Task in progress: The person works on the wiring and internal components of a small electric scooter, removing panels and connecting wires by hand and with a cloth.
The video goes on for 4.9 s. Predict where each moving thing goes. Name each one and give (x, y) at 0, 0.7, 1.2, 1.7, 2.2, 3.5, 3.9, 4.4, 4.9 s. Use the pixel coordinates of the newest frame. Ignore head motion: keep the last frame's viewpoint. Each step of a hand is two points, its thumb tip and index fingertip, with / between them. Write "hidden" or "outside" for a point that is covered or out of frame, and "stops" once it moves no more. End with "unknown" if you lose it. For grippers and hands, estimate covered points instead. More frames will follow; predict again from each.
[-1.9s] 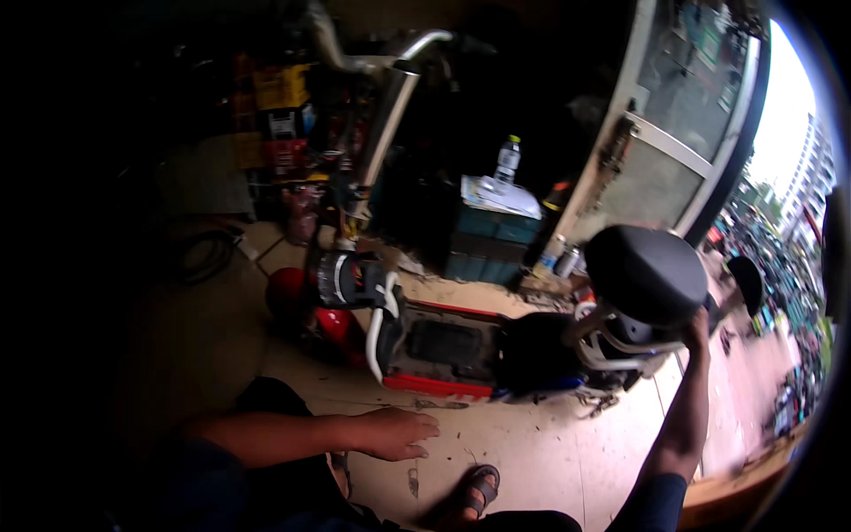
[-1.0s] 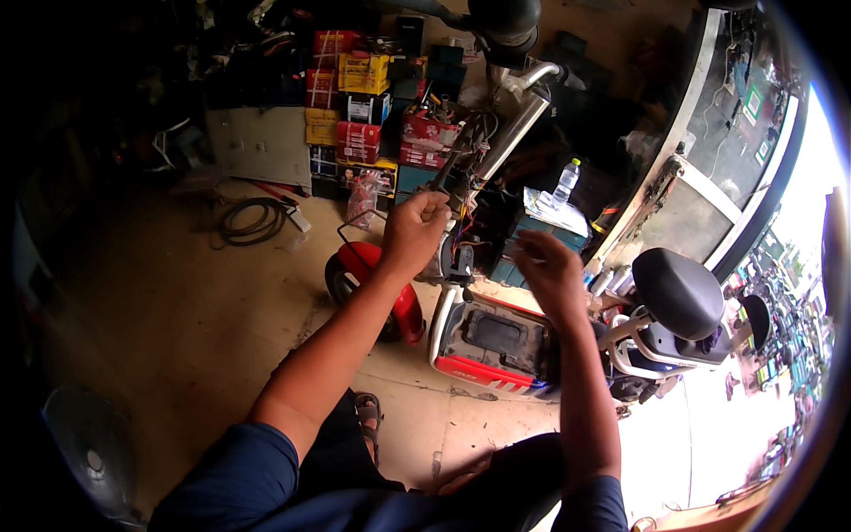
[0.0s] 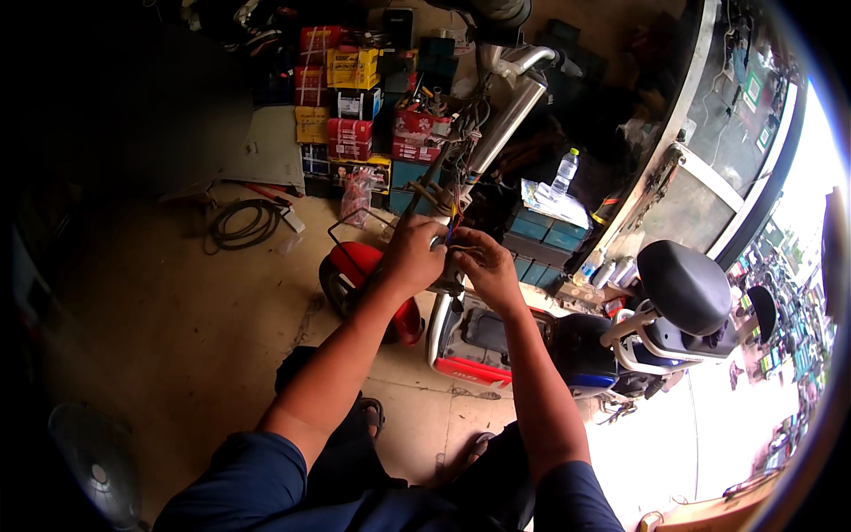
black oval headlight and battery display unit: (449, 271) (440, 279) (440, 261) (446, 287) (445, 289) (450, 281) stops
bundle of thin colored wires: (453, 222) (448, 220) (447, 218) (452, 217) (459, 218) (474, 212) stops
left hand: (442, 246)/(441, 230) (436, 250)/(438, 247) (429, 256)/(426, 250) (442, 259)/(442, 252) (448, 257)/(450, 249) (469, 229)/(475, 225) stops
right hand: (455, 257)/(457, 232) (459, 255)/(461, 239) (467, 242)/(470, 217) (469, 220)/(471, 208) (476, 221)/(474, 217) (486, 238)/(482, 232) (491, 227)/(483, 228) (492, 240)/(482, 224) (496, 230)/(496, 222)

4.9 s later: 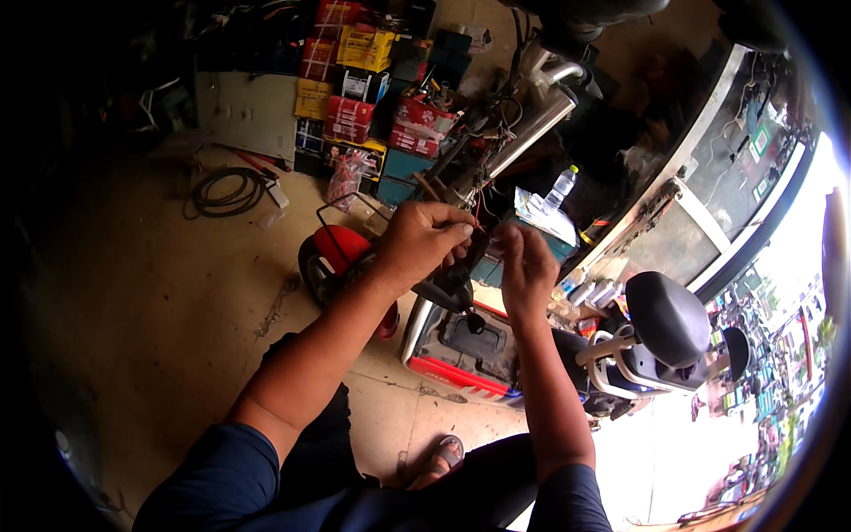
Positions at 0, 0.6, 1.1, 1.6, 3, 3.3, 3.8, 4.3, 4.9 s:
black oval headlight and battery display unit: (449, 285) (441, 285) (446, 289) (443, 291) (449, 292) (447, 294) (451, 293) (449, 296) (497, 267)
left hand: (469, 228)/(475, 226) (466, 232)/(473, 222) (468, 233)/(476, 221) (467, 233)/(476, 221) (469, 239)/(477, 227) (467, 241)/(477, 229) (476, 241)/(473, 233) (466, 230)/(472, 236) (472, 251)/(473, 239)
right hand: (498, 237)/(499, 230) (487, 230)/(482, 238) (486, 245)/(484, 226) (484, 244)/(489, 231) (493, 241)/(490, 240) (491, 249)/(493, 233) (506, 233)/(496, 255) (483, 260)/(450, 275) (503, 272)/(514, 261)

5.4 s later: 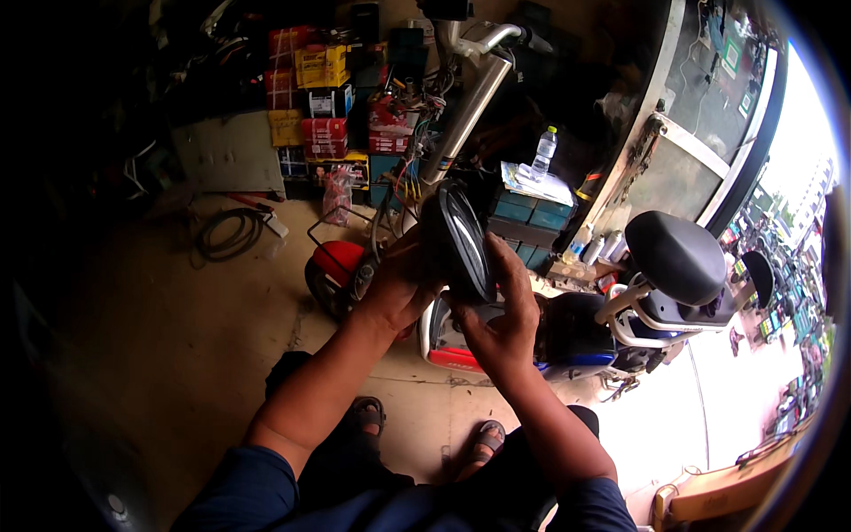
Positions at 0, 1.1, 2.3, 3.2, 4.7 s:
black oval headlight and battery display unit: (459, 245) (424, 235) (449, 255) (442, 261) (435, 280)
bundle of thin colored wires: (415, 197) hidden (437, 206) stops
left hand: (437, 250)/(453, 211) (414, 220)/(452, 208) (427, 240)/(427, 221) (417, 220)/(431, 202) (432, 227)/(440, 217)
right hand: (461, 296)/(494, 236) (477, 293)/(481, 278) (473, 267)/(472, 248) (477, 254)/(472, 241) (465, 208)/(457, 205)

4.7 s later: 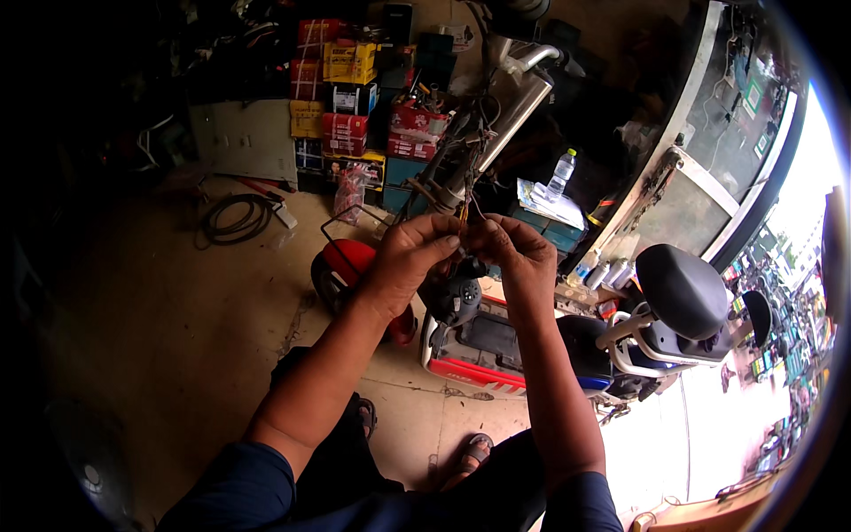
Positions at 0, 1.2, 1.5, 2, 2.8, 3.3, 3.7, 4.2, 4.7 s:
black oval headlight and battery display unit: (452, 293) (442, 290) (447, 294) (454, 299) (474, 303) (472, 299) (469, 299) stops
left hand: (455, 239)/(463, 229) (439, 235)/(436, 218) (440, 242)/(438, 225) (457, 260)/(461, 254) (475, 245)/(475, 238) (473, 242)/(476, 232) stops
right hand: (490, 224)/(481, 220) (475, 248)/(471, 246) (478, 249)/(472, 249) (479, 237)/(477, 239) (490, 236)/(492, 228) (496, 247)/(495, 239) (495, 246)/(493, 244) (505, 244)/(507, 217) (497, 237)/(494, 240)

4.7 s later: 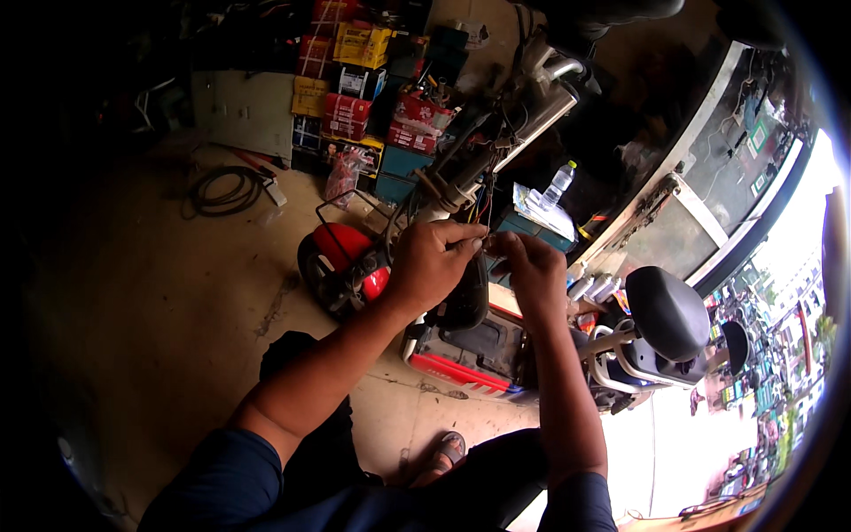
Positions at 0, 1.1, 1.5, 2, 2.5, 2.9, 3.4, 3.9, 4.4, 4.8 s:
black oval headlight and battery display unit: (461, 295) (459, 297) (463, 296) (460, 297) (459, 297) (462, 297) (469, 294) (483, 279) (489, 271) (481, 246)
bundle of thin colored wires: (484, 214) (487, 217) (488, 217) (485, 217) (485, 219) (482, 218) (483, 215) (474, 222) (460, 213) (438, 195)
left hand: (473, 239)/(480, 225) (475, 241)/(482, 229) (477, 243)/(484, 230) (478, 243)/(483, 228) (478, 244)/(483, 231) (484, 245)/(481, 233) (482, 236)/(488, 233) (482, 260)/(479, 228) (494, 273)/(475, 226) (455, 217)/(462, 206)
right hand: (501, 239)/(497, 242) (504, 237)/(490, 256) (500, 252)/(498, 238) (496, 252)/(497, 236) (507, 253)/(502, 238) (531, 229)/(503, 255) (491, 302)/(452, 281) (469, 301)/(494, 266) (445, 327)/(530, 261) (492, 317)/(494, 285)

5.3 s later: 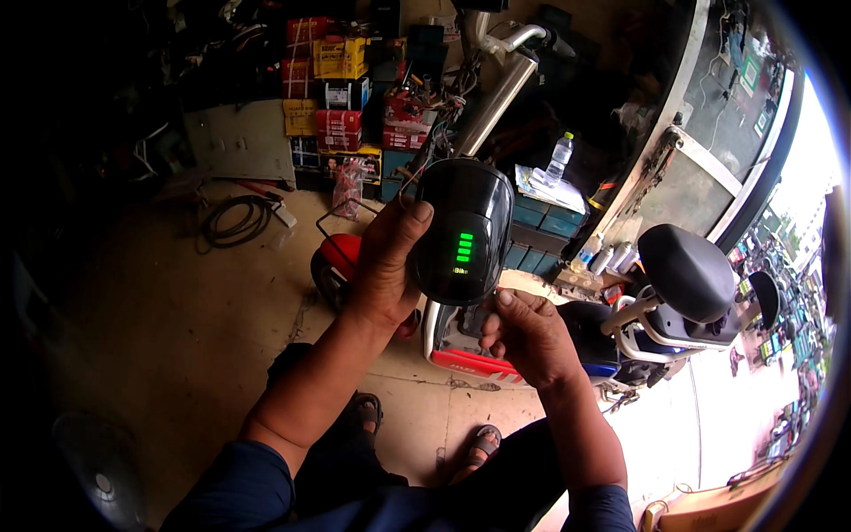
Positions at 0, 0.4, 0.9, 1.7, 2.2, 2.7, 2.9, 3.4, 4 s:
black oval headlight and battery display unit: (461, 233) (467, 238) (471, 257) (463, 254) (460, 261) (454, 278) stops
bundle of thin colored wires: (407, 188) (415, 189) (431, 194) (459, 200) (460, 201) (460, 208) (458, 207) (460, 209) (464, 199)
left hand: (425, 205)/(445, 197) (445, 221)/(441, 201) (459, 238)/(446, 210) (461, 234)/(469, 220) (460, 227)/(460, 235) (463, 233)/(463, 229) (461, 234)/(461, 230) (455, 233)/(458, 227) (460, 239)/(461, 232)
right hand: (506, 291)/(486, 303) (501, 294)/(478, 293) (482, 317)/(466, 310) (473, 193)/(469, 201) (469, 204)/(464, 206) (479, 226)/(476, 223) (481, 229)/(472, 225) (481, 233)/(480, 226) (471, 199)/(468, 205)

